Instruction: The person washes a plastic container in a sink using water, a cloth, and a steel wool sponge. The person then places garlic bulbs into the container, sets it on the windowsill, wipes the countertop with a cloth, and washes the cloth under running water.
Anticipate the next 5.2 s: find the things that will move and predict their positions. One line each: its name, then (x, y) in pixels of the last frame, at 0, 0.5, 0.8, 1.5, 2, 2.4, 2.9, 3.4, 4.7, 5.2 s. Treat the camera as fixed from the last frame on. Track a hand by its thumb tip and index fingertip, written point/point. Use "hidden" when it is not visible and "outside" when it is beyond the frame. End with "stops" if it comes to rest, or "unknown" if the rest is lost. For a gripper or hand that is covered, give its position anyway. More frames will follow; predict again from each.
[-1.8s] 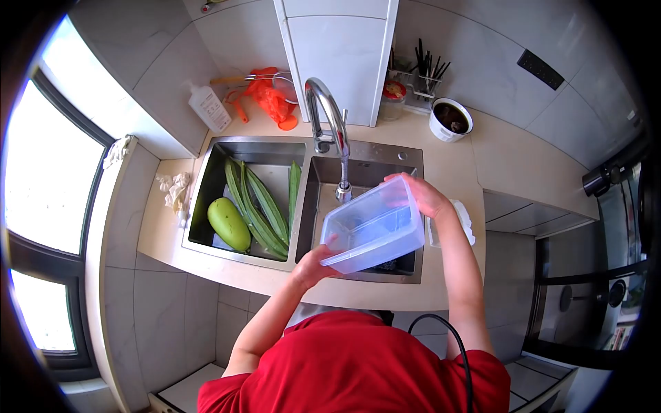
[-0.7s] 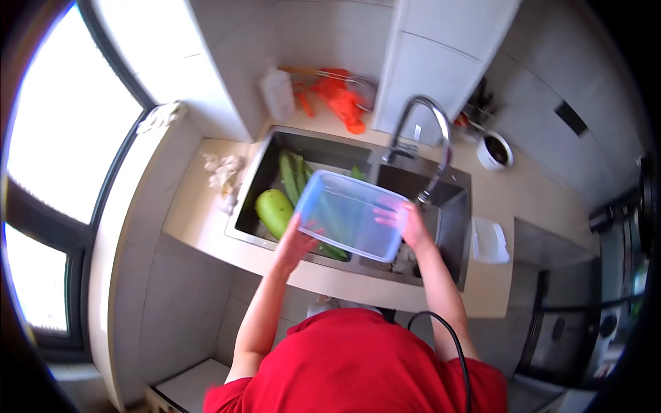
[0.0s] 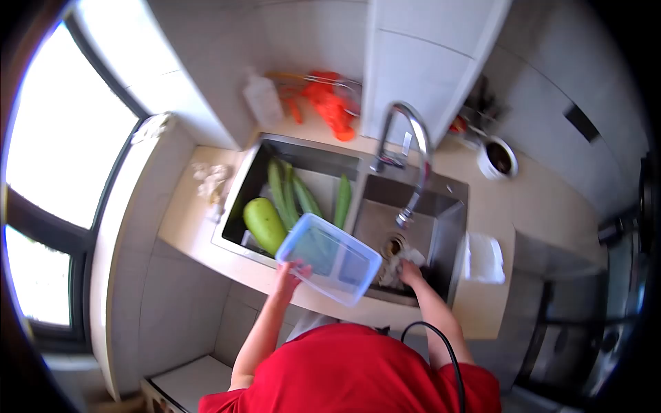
clear plastic container: (328, 259) (290, 236) (276, 224) (356, 232) (398, 242) stops
steel wool scrubber: hidden hidden hidden (429, 257) (443, 191) (439, 196) (418, 217) (343, 163) (248, 91) (250, 91)
chrome gooseneck faucet: (414, 118) (414, 118) (414, 118) (414, 118) (428, 107) stops
left hand: (288, 261)/(291, 255) (251, 249)/(261, 245) (236, 240)/(248, 235) (328, 216)/(323, 210) (378, 227)/(365, 218) (382, 236)/(367, 233) (376, 240)/(378, 243) (298, 167)/(301, 161) (254, 65)/(256, 74) (254, 68)/(258, 77)
right hand: (397, 274)/(401, 260) (405, 289)/(418, 269) (407, 284)/(415, 271) (450, 241)/(436, 239) (451, 170)/(449, 161) (454, 189)/(440, 184) (429, 213)/(424, 208) (352, 159)/(343, 154) (247, 91)/(257, 83) unknown

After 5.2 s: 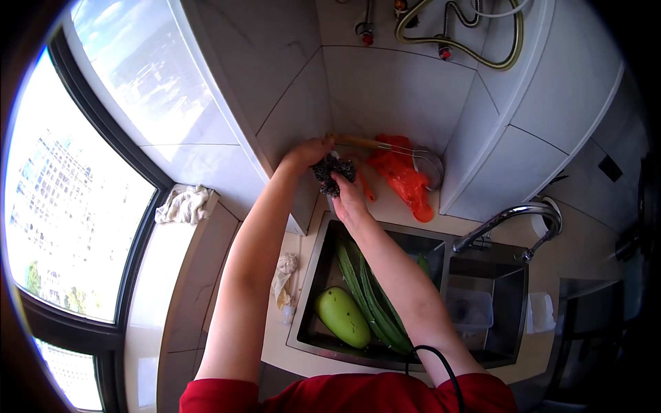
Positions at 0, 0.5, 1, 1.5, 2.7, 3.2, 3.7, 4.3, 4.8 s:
clear plastic container: (468, 310) (468, 310) (468, 310) (468, 310) (492, 293) (475, 294) (490, 299) stops
steel wool scrubber: (335, 175) (337, 175) (416, 284) (516, 305) (511, 301) (521, 309) (497, 336) (505, 331) (501, 336)
left hand: (333, 140)/(333, 150) (336, 146)/(340, 145) (332, 136)/(326, 142) (461, 329)/(464, 319) (500, 364)/(486, 340) (486, 339)/(462, 325) (499, 345)/(477, 325) (499, 345)/(482, 324) (495, 338)/(483, 321)

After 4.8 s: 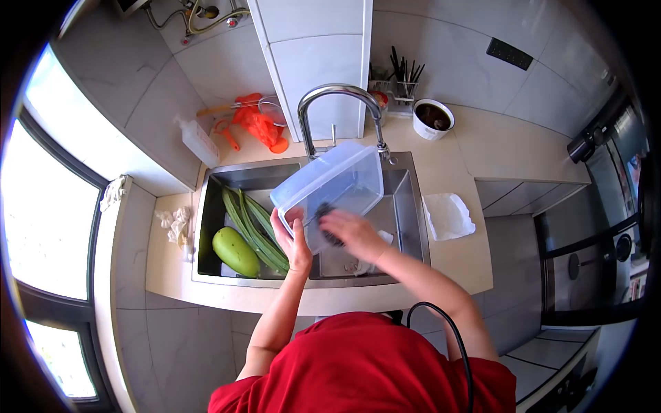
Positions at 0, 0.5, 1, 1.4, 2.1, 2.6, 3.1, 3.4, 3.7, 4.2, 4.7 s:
clear plastic container: (328, 194) (329, 202) (324, 198) (328, 168) (347, 175) (349, 183) (359, 178) (352, 177) (345, 179) (339, 199) (342, 197)
steel wool scrubber: (328, 224) (354, 212) (352, 223) (345, 218) (339, 227) (327, 239) (337, 232) (343, 228) (336, 224) (341, 230) (340, 190)
left hand: (298, 220)/(281, 204) (296, 211)/(288, 202) (270, 218)/(253, 207) (316, 206)/(306, 189) (335, 202)/(310, 185) (330, 203)/(307, 184) (349, 232)/(311, 192) (329, 224)/(303, 198) (317, 221)/(296, 194) (303, 220)/(279, 195) (311, 210)/(292, 183)
right hand: (341, 234)/(327, 226) (360, 223)/(352, 215) (359, 231)/(350, 220) (334, 223)/(338, 210) (324, 237)/(325, 213) (323, 246)/(317, 229) (331, 231)/(330, 217) (345, 238)/(336, 221) (342, 238)/(334, 229) (343, 232)/(336, 226) (348, 214)/(335, 203)

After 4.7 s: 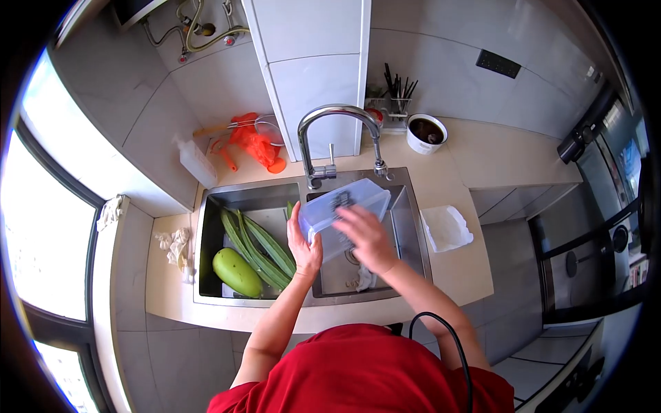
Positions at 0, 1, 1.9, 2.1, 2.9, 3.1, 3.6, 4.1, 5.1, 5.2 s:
clear plastic container: (343, 215) (332, 227) (337, 216) (348, 218) (348, 221) (358, 239) (358, 239) (350, 246) (333, 220) (336, 221)
steel wool scrubber: (345, 210) (376, 208) (363, 247) (373, 248) (389, 237) (390, 231) (383, 224) (371, 225) (370, 218) (360, 224)
left hand: (317, 230)/(297, 204) (305, 235)/(288, 209) (310, 239)/(289, 228) (330, 240)/(304, 228) (364, 253)/(361, 247) (374, 246)/(374, 244) (359, 252)/(368, 244) (345, 249)/(354, 244) (303, 213)/(310, 203) (304, 214)/(311, 204)
right hand: (354, 232)/(342, 223) (376, 213)/(372, 200) (352, 242)/(356, 239) (363, 246)/(365, 242) (381, 239)/(386, 227) (383, 240)/(387, 221) (386, 234)/(377, 217) (378, 237)/(363, 220) (363, 227)/(367, 210) (353, 236)/(357, 217)

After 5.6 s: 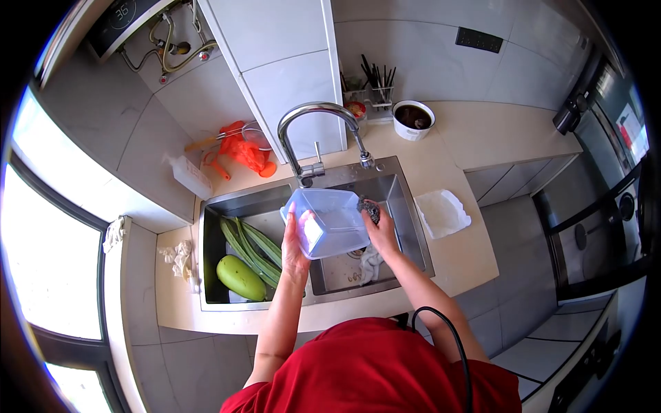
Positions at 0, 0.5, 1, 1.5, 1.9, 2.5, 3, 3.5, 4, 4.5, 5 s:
clear plastic container: (326, 222) (334, 216) (337, 213) (347, 209) (353, 208) (349, 223) (350, 223) (323, 206) (331, 202) stops
steel wool scrubber: (370, 211) (341, 234) (338, 228) (378, 213) (377, 212) (389, 226) (329, 234) (336, 216) (340, 233) (309, 225) (312, 235)
left hand: (288, 215)/(295, 203) (288, 214)/(296, 204) (298, 211)/(305, 201) (299, 210)/(310, 202) (296, 209)/(314, 204) (331, 247)/(313, 221) (327, 251)/(318, 223) (308, 240)/(291, 206) (310, 233)/(298, 195) (301, 227)/(278, 203) (299, 228)/(278, 204)
right hand: (362, 215)/(365, 204) (343, 253)/(339, 232) (340, 249)/(335, 226) (375, 230)/(367, 214) (375, 228)/(365, 213) (376, 225)/(381, 220) (331, 238)/(324, 224) (345, 227)/(336, 223) (348, 247)/(340, 238) (316, 248)/(306, 237) (327, 250)/(313, 238)

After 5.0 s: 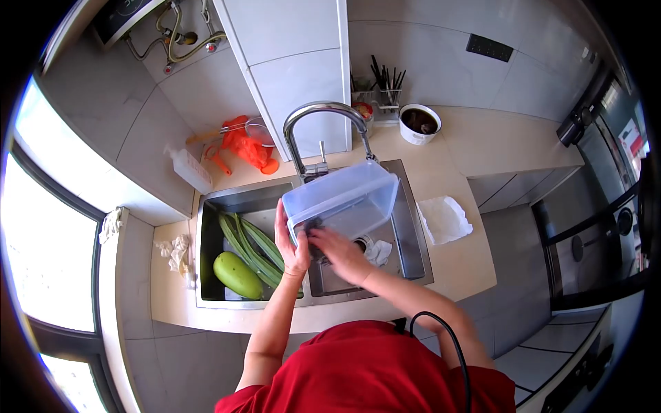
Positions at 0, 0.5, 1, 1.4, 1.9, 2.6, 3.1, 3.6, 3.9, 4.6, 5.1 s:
clear plastic container: (341, 204) (329, 213) (328, 224) (320, 238) (324, 246) (360, 222) (351, 217) (348, 227) (337, 223) (344, 231) (334, 228)
steel wool scrubber: (315, 237) (351, 221) (350, 229) (345, 248) (343, 250) (336, 252) (343, 266) (353, 245) (364, 205) (362, 214) (364, 234)
left hand: (302, 231)/(282, 204) (295, 234)/(274, 205) (298, 234)/(278, 208) (285, 240)/(271, 217) (285, 237)/(283, 225) (316, 232)/(311, 221) (314, 242)/(306, 229) (313, 234)/(305, 225) (304, 235)/(302, 228) (312, 228)/(308, 218) (308, 227)/(300, 215)
right hand: (329, 253)/(316, 240) (351, 231)/(346, 218) (354, 240)/(344, 228) (352, 257)/(341, 249) (351, 262)/(336, 250) (340, 258)/(329, 246) (351, 270)/(341, 266) (361, 253)/(355, 252) (372, 214)/(367, 208) (364, 219)/(358, 215) (380, 234)/(367, 229)

